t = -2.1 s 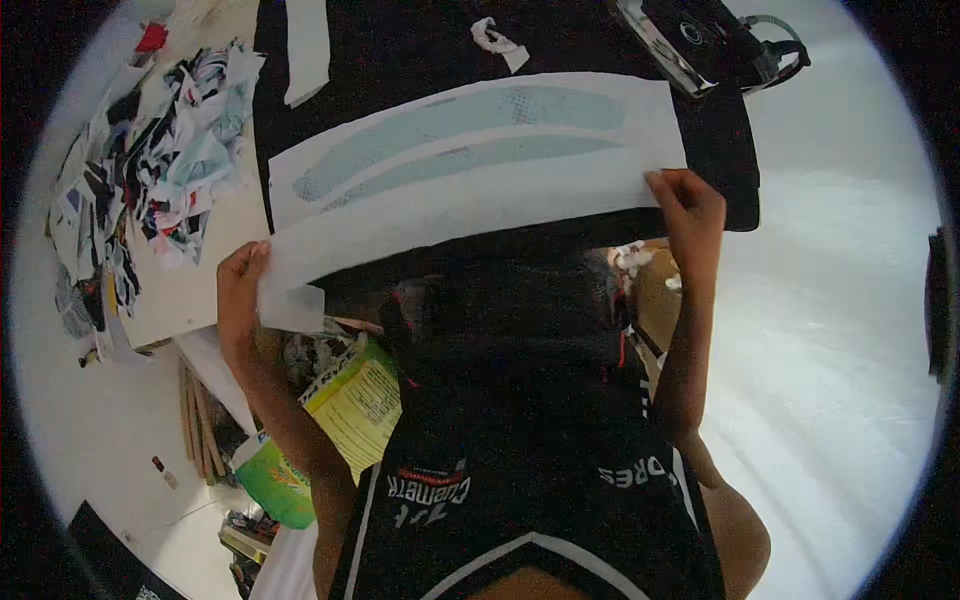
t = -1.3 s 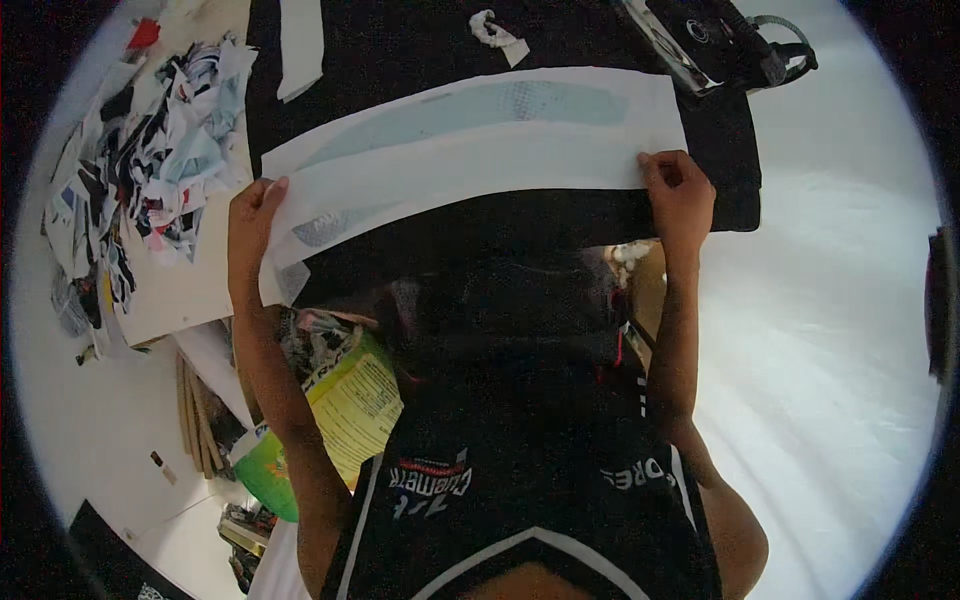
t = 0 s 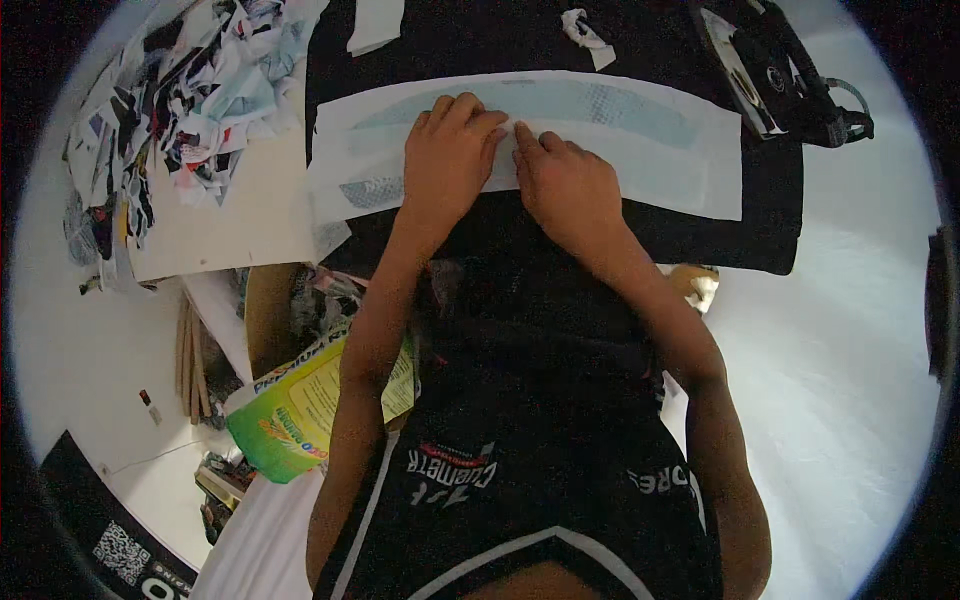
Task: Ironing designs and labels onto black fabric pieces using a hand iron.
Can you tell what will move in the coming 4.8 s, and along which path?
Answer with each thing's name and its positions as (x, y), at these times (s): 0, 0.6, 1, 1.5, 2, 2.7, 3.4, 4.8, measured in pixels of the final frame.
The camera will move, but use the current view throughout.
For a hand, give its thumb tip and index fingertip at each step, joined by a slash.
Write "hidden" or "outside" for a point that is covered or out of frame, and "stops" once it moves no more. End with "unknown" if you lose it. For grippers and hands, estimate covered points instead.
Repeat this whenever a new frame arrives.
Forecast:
black and silver clothes iron: (770, 75) (770, 75) (770, 75) (770, 75) (770, 75) (770, 75) (756, 67) (672, 156)
white fabric strip: (624, 165) (626, 167) (631, 163) (635, 169) (628, 160) (573, 151) stops
white fabric strip: (372, 174) (374, 176) (385, 176) (383, 180) (358, 198) (370, 231) stops
left hand: (498, 136)/(501, 118) (498, 130)/(493, 119) (497, 131)/(499, 114) (501, 136)/(497, 122) (470, 207)/(476, 185) (348, 231)/(364, 183) (346, 255)/(366, 195) (482, 203)/(473, 189)
right hand: (523, 156)/(524, 129) (529, 157)/(523, 129) (531, 161)/(529, 138) (532, 167)/(535, 157) (531, 166)/(514, 119) (663, 185)/(669, 155) (775, 72)/(796, 48) (642, 142)/(660, 110)

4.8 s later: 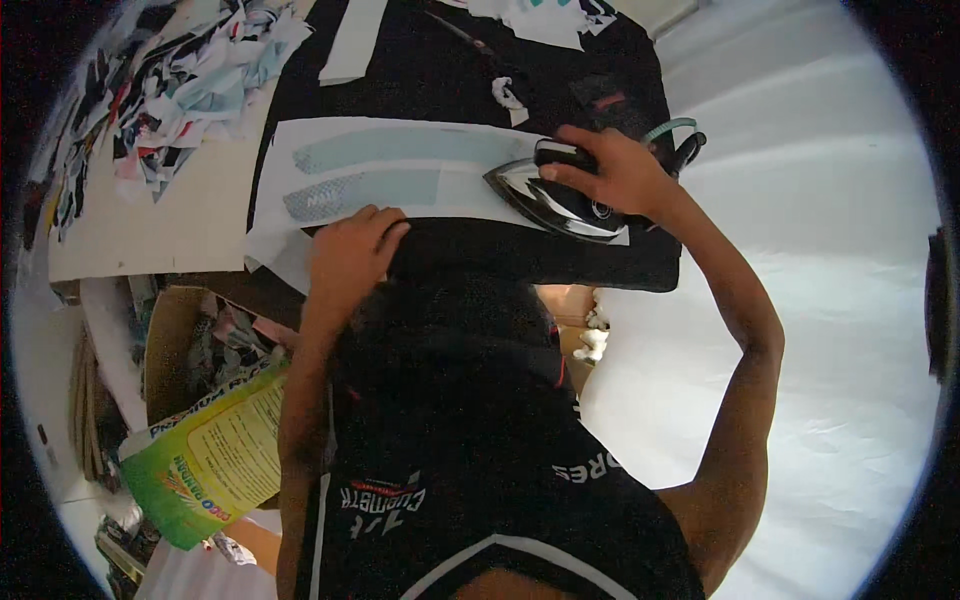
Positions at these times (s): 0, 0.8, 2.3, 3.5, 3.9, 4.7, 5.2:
black and silver clothes iron: (567, 192) (556, 191) (503, 186) (515, 188) (525, 179) (513, 184) (507, 189)
left hand: (405, 229)/(398, 218) (427, 231)/(439, 200) (397, 243)/(395, 209) (396, 245)/(390, 212) stops
right hand: (547, 171)/(561, 151) (535, 179)/(546, 147) (485, 164)/(505, 141) (514, 167)/(535, 151) (520, 156)/(549, 123) (506, 164)/(539, 135) (499, 172)/(525, 141)

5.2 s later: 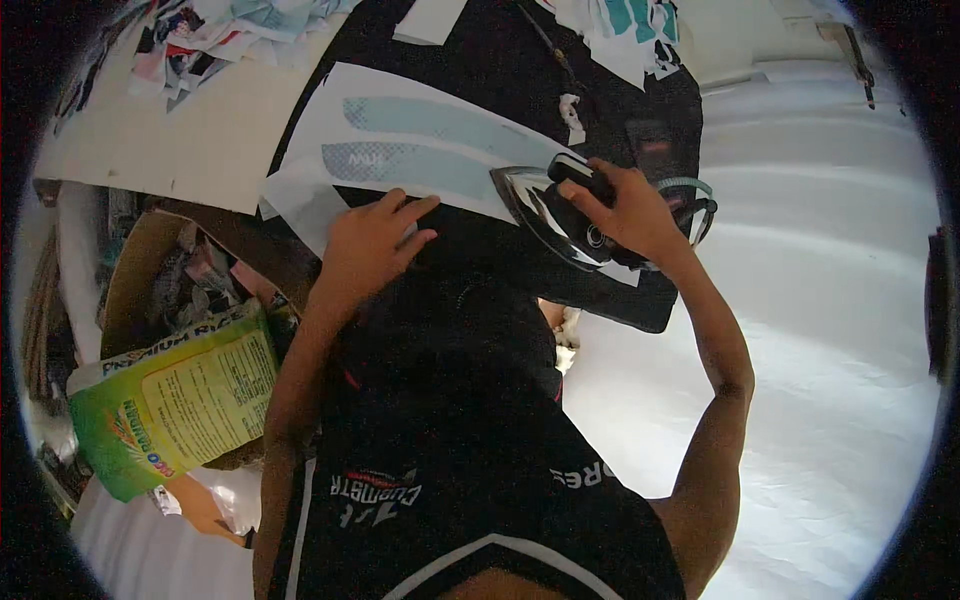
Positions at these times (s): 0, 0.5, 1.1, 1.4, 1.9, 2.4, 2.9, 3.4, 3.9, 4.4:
black and silver clothes iron: (566, 214) (572, 207) (572, 208) (561, 215) (550, 226) (549, 228) (588, 245) (643, 278) (661, 296) (711, 215)
left hand: (429, 236)/(430, 200) (431, 235)/(431, 199) (430, 235)/(431, 199) (429, 233)/(431, 198) (427, 231)/(424, 184) (378, 205)/(370, 161) (354, 201)/(349, 164) (339, 200)/(339, 168) stops
right hand: (562, 195)/(585, 170) (570, 177)/(587, 170) (571, 181)/(594, 166) (558, 194)/(584, 170) (550, 210)/(570, 193) (550, 213)/(568, 197) (583, 221)/(598, 211) (651, 245)/(653, 258) (688, 257)/(682, 284) (721, 163)/(726, 200)

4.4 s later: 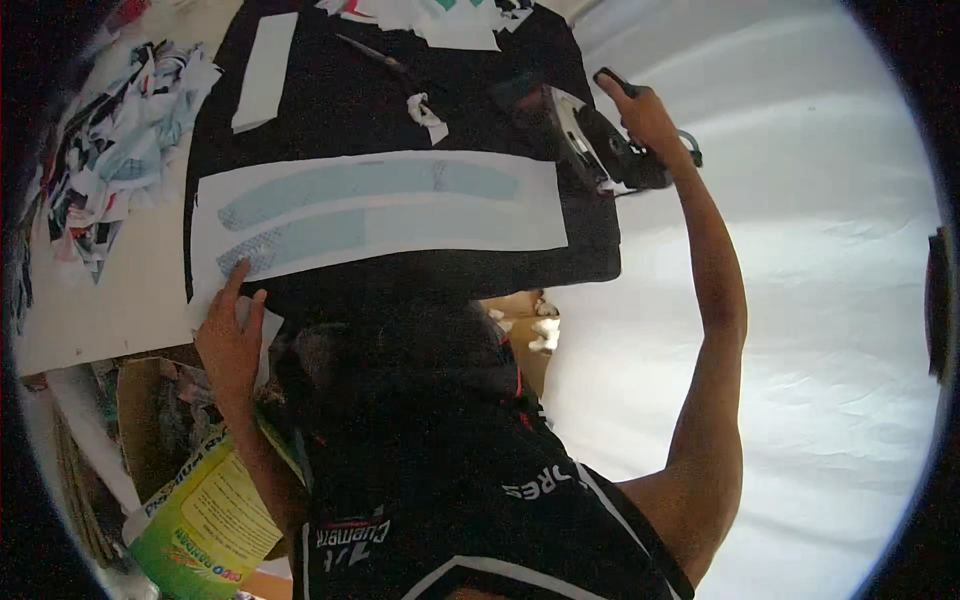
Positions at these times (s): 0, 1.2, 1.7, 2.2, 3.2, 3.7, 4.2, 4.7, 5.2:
black and silver clothes iron: (607, 139) (576, 114) stops
white fabric strip: (269, 330) (289, 330) (374, 304) (295, 237) (297, 242) (294, 241) (284, 228) (289, 225) (303, 227)
left hand: (257, 294)/(244, 263) (417, 303)/(399, 231) (302, 366)/(287, 359) (209, 264)/(201, 267) (211, 259)/(205, 262) (210, 261)/(206, 264) (216, 253)/(208, 256) (215, 248)/(211, 247) (216, 249)/(210, 249)
right hand: (599, 83)/(623, 116) (414, 312)/(414, 298) (447, 248)/(450, 245) (388, 208)/(401, 212) (395, 233)/(408, 230) (381, 247)/(406, 237) (266, 288)/(262, 258) (245, 281)/(239, 256) (241, 278)/(232, 252)

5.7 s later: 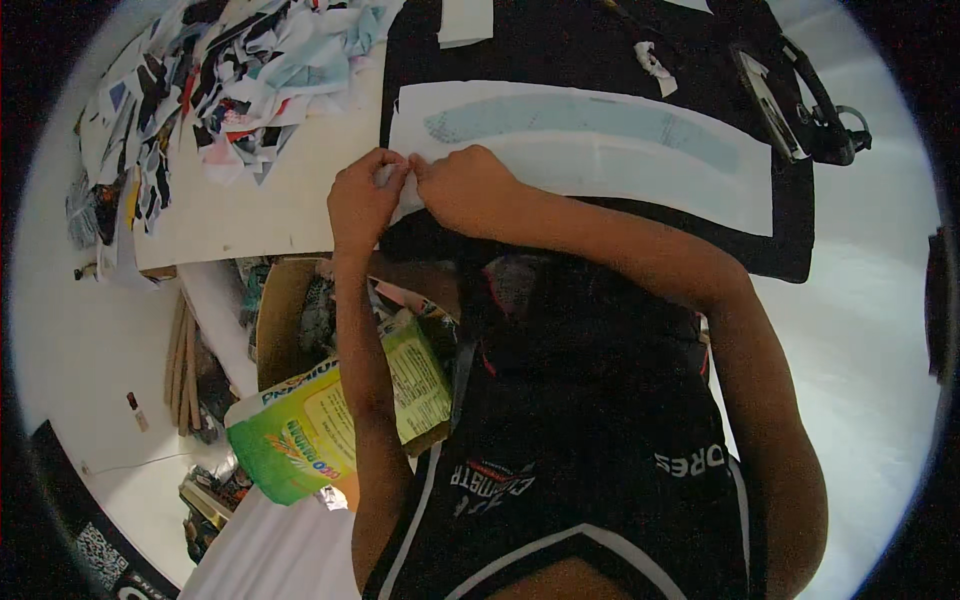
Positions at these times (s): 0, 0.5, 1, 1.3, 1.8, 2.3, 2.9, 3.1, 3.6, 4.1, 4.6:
black and silver clothes iron: (790, 102) (790, 102) (790, 102) (790, 102) (790, 102) (790, 102) (794, 108) (784, 109) (584, 130) (572, 145) (577, 142)
white fabric strip: (510, 157) (505, 157) (550, 153) (550, 153) (518, 167) (383, 208) stops
left hand: (406, 163)/(397, 163) (405, 177)/(400, 173) (324, 166)/(319, 154) (403, 182)/(392, 148) (432, 191)/(423, 163) (416, 190)/(405, 155) (418, 197)/(405, 175) (412, 198)/(404, 175) (425, 194)/(417, 174) (358, 221)/(345, 194) (413, 199)/(407, 178)
right hand: (440, 198)/(421, 160) (428, 200)/(423, 177) (430, 172)/(425, 146) (630, 111)/(620, 89) (610, 201)/(599, 175) (739, 93)/(747, 72) (786, 58)/(798, 83) (777, 73)/(787, 66) (559, 125)/(577, 69) (536, 145)/(549, 96) (552, 147)/(565, 96)

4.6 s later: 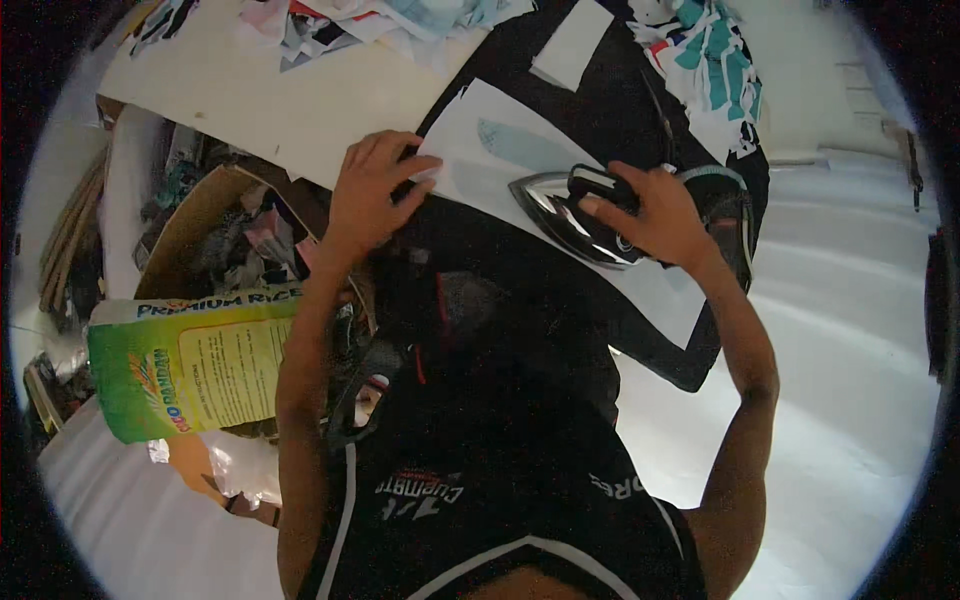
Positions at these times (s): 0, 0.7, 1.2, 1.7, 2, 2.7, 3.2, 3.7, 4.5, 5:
black and silver clothes iron: (586, 214) (535, 181) (513, 181) (509, 186) (506, 188) (512, 179) (541, 176) (546, 187) (529, 189) (612, 235)
left hand: (425, 181)/(433, 158) (393, 136)/(395, 106) (382, 130)/(393, 110) (384, 135)/(398, 120) (385, 192)/(406, 165) (403, 211)/(435, 181) (399, 216)/(427, 183) (390, 148)/(415, 118) (390, 166)/(425, 142) (384, 159)/(419, 137)
right hand: (585, 211)/(608, 178) (536, 168)/(562, 127) (516, 168)/(547, 120) (503, 184)/(530, 140) (502, 187)/(532, 145) (501, 160)/(541, 118) (529, 143)/(569, 114) (528, 155)/(559, 126) (493, 166)/(531, 135) (592, 198)/(616, 193)

